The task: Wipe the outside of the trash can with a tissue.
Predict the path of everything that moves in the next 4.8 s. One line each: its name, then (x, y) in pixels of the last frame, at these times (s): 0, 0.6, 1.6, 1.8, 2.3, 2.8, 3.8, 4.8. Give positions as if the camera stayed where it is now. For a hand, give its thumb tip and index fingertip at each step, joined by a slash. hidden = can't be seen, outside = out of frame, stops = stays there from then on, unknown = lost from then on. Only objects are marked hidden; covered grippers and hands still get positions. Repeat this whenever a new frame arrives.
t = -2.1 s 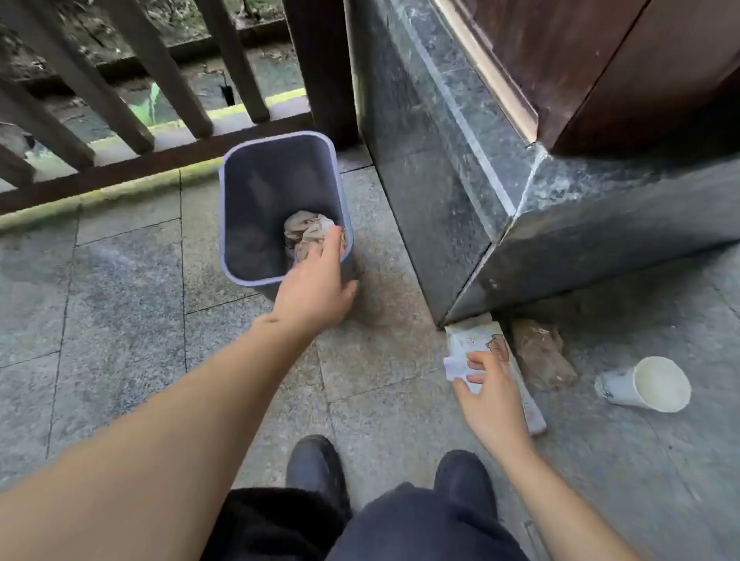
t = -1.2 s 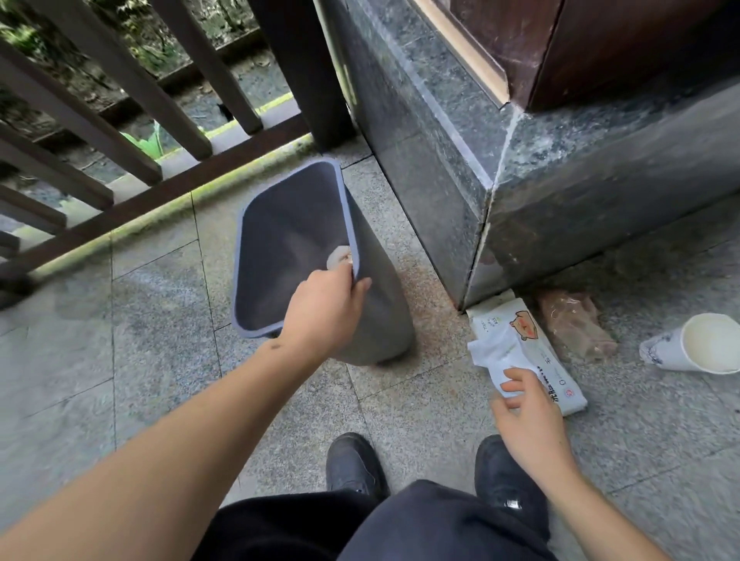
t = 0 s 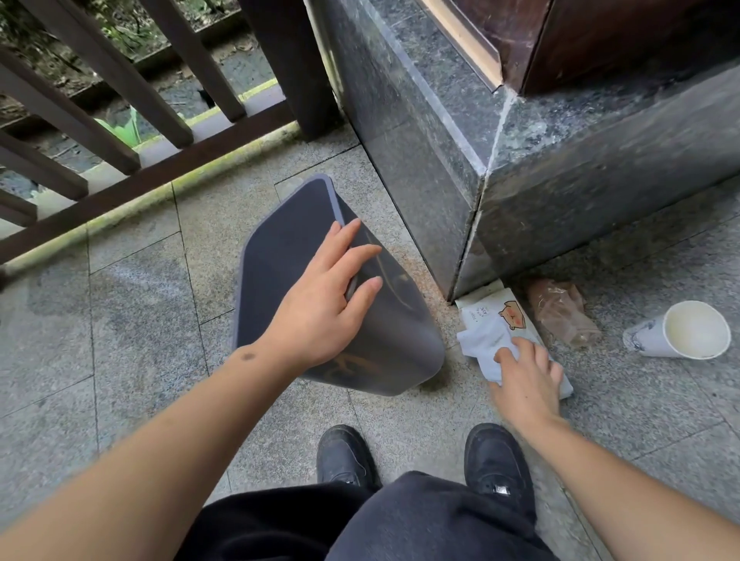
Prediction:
gray plastic trash can: (335, 295) (340, 293) (331, 297) (330, 297) (323, 298) (325, 295) (322, 299) (326, 317)
white tissue: (482, 345) (475, 331) (447, 319) (450, 324) (433, 320) (426, 314) (407, 304) (358, 322)
left hand: (376, 278)/(379, 247) (399, 288)/(406, 259) (348, 276)/(355, 242) (350, 276)/(355, 243) (339, 275)/(346, 242) (344, 270)/(339, 222) (305, 269)/(305, 232) (299, 261)/(289, 216)
right hand: (490, 381)/(498, 358) (491, 349)/(488, 344) (476, 301)/(449, 288) (486, 308)/(461, 296) (437, 315)/(429, 300) (406, 322)/(407, 307) (396, 316)/(387, 324) (338, 349)/(335, 328)

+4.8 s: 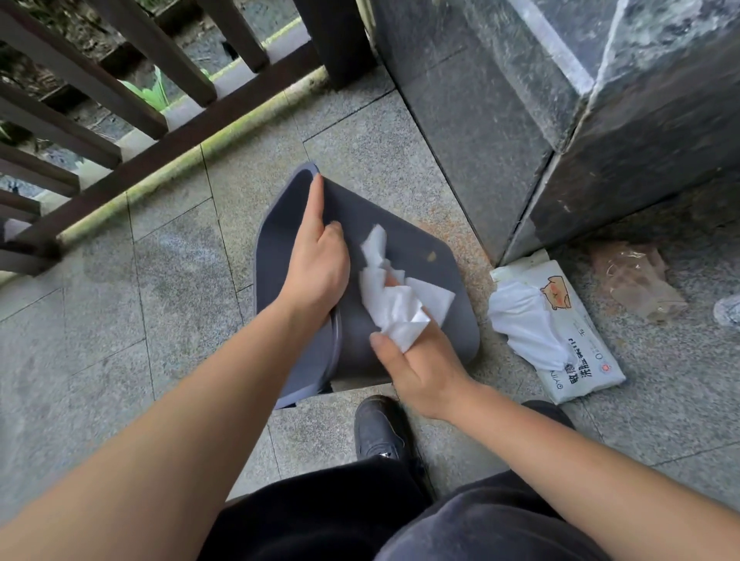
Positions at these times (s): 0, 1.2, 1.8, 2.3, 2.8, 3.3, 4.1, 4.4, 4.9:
gray plastic trash can: (361, 289) (365, 292) (364, 309) (365, 290) (349, 324) (343, 323) (345, 316) stops
white tissue: (398, 296) (408, 288) (439, 302) (470, 305) (450, 290) (423, 285) (348, 358) (448, 276) (364, 242)
left hand: (329, 227)/(316, 175) (337, 229)/(331, 177) (328, 236)/(328, 190) (346, 227)/(338, 155) (275, 222)/(257, 194) (279, 228)/(264, 198) (287, 225)/(276, 194) (296, 219)/(284, 186) (302, 215)/(291, 184)
right hand: (375, 326)/(371, 301) (407, 312)/(395, 316) (419, 319)/(408, 306) (453, 317)/(456, 335) (439, 305)/(442, 290) (407, 300)/(406, 265) (364, 407)/(328, 365) (444, 290)/(436, 285) (349, 261)/(343, 239)

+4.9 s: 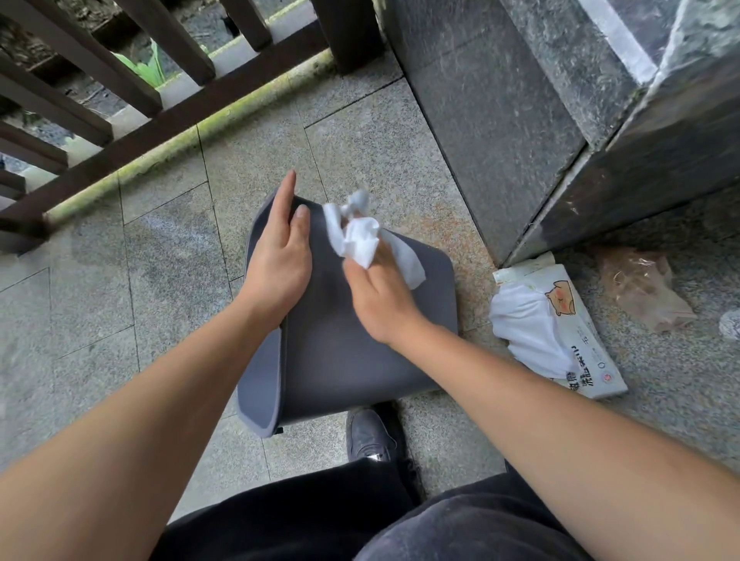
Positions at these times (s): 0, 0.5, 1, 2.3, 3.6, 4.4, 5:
gray plastic trash can: (341, 315) (342, 317) (349, 300) (363, 312) (346, 312) (344, 250) (332, 264)
white tissue: (367, 237) (391, 332) (369, 308) (384, 228) (478, 342) (479, 304) (490, 314)
left hand: (302, 206)/(291, 172) (286, 214)/(278, 186) (344, 195)/(336, 161) (325, 179)/(312, 156) (314, 191)/(305, 157) (301, 210)/(297, 169) (277, 239)/(244, 167)
right hand: (350, 257)/(343, 233) (393, 375)/(370, 331) (353, 352)/(342, 285) (356, 234)/(335, 215) (488, 317)/(457, 307) (492, 293)/(463, 281) (492, 308)/(475, 315)

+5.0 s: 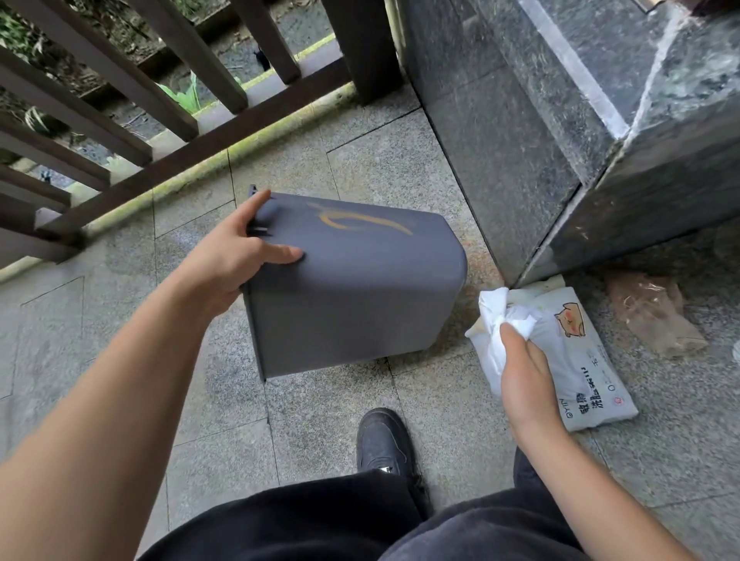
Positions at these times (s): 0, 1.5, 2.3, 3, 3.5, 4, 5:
gray plastic trash can: (350, 280) (369, 285) (364, 295) (366, 295) (361, 283) (363, 291) (375, 271)
white tissue: (498, 332) (483, 248) (448, 263) (415, 258) (460, 251) (426, 262) (456, 256)
left hand: (302, 256)/(275, 191) (322, 198)/(313, 169) (291, 244)/(298, 190) (299, 241)/(294, 190) (303, 249)/(308, 193) (281, 265)/(282, 207) (337, 231)/(302, 171)
right hand: (500, 326)/(484, 332) (461, 257)/(472, 241) (433, 285)/(436, 246) (401, 279)/(387, 250) (440, 254)/(436, 250) (415, 289)/(404, 259) (436, 260)/(429, 243)

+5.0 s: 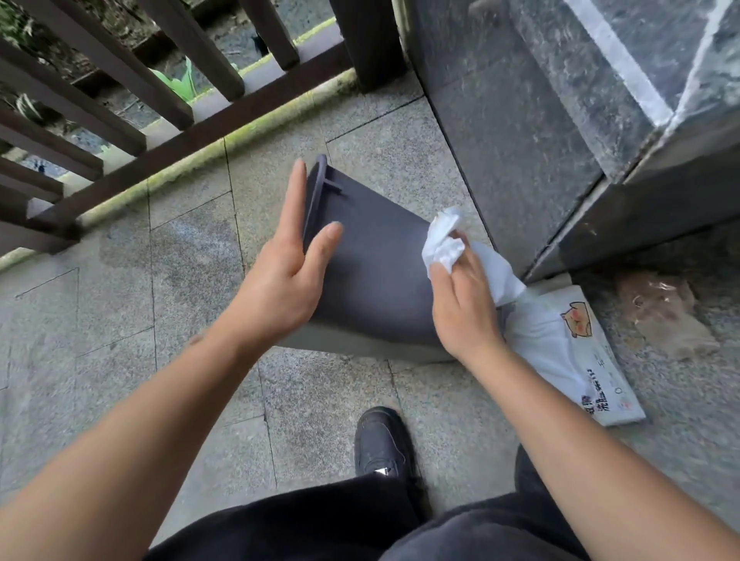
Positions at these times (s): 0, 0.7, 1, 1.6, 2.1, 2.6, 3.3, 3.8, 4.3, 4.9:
gray plastic trash can: (376, 268) (373, 267) (369, 285) (386, 295) (372, 303) (391, 304) (378, 292) (389, 290) (402, 287) (371, 278)
white tissue: (461, 252) (418, 280) (471, 278) (366, 256) (465, 308) (392, 252) (467, 280) (481, 260) (369, 249) (479, 300)
left hand: (335, 225)/(298, 160) (325, 236)/(300, 167) (311, 241)/(276, 162) (319, 217)/(312, 170) (297, 223)/(311, 188) (324, 229)/(336, 182) (333, 235)/(328, 177) (331, 272)/(323, 226) (305, 222)/(301, 199) (331, 258)/(311, 221)
right hand: (441, 257)/(433, 238) (403, 320)/(387, 274) (463, 298)/(460, 265) (335, 302)/(318, 262) (453, 336)/(446, 295) (356, 293)/(363, 246) (454, 310)/(456, 268) (468, 290)/(469, 242) (339, 288)/(322, 248) (468, 319)/(472, 299)

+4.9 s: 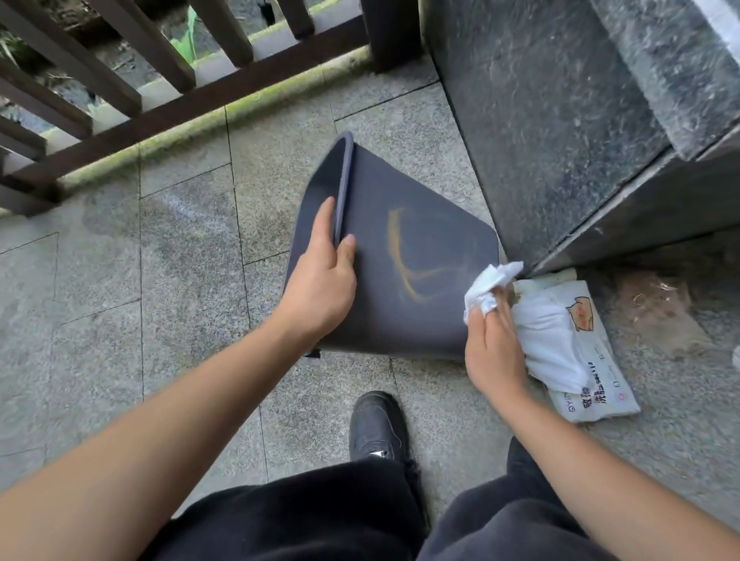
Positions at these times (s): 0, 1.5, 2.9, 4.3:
gray plastic trash can: (390, 257) (366, 274) (387, 256) (386, 252)
white tissue: (490, 289) (411, 263) (476, 263) (452, 290)
left hand: (351, 233)/(331, 193) (309, 206)/(307, 172) (352, 190)/(351, 154) (360, 195)/(365, 154)
right hand: (479, 306)/(482, 288) (400, 274)/(385, 283) (473, 273)/(466, 264) (432, 306)/(426, 280)

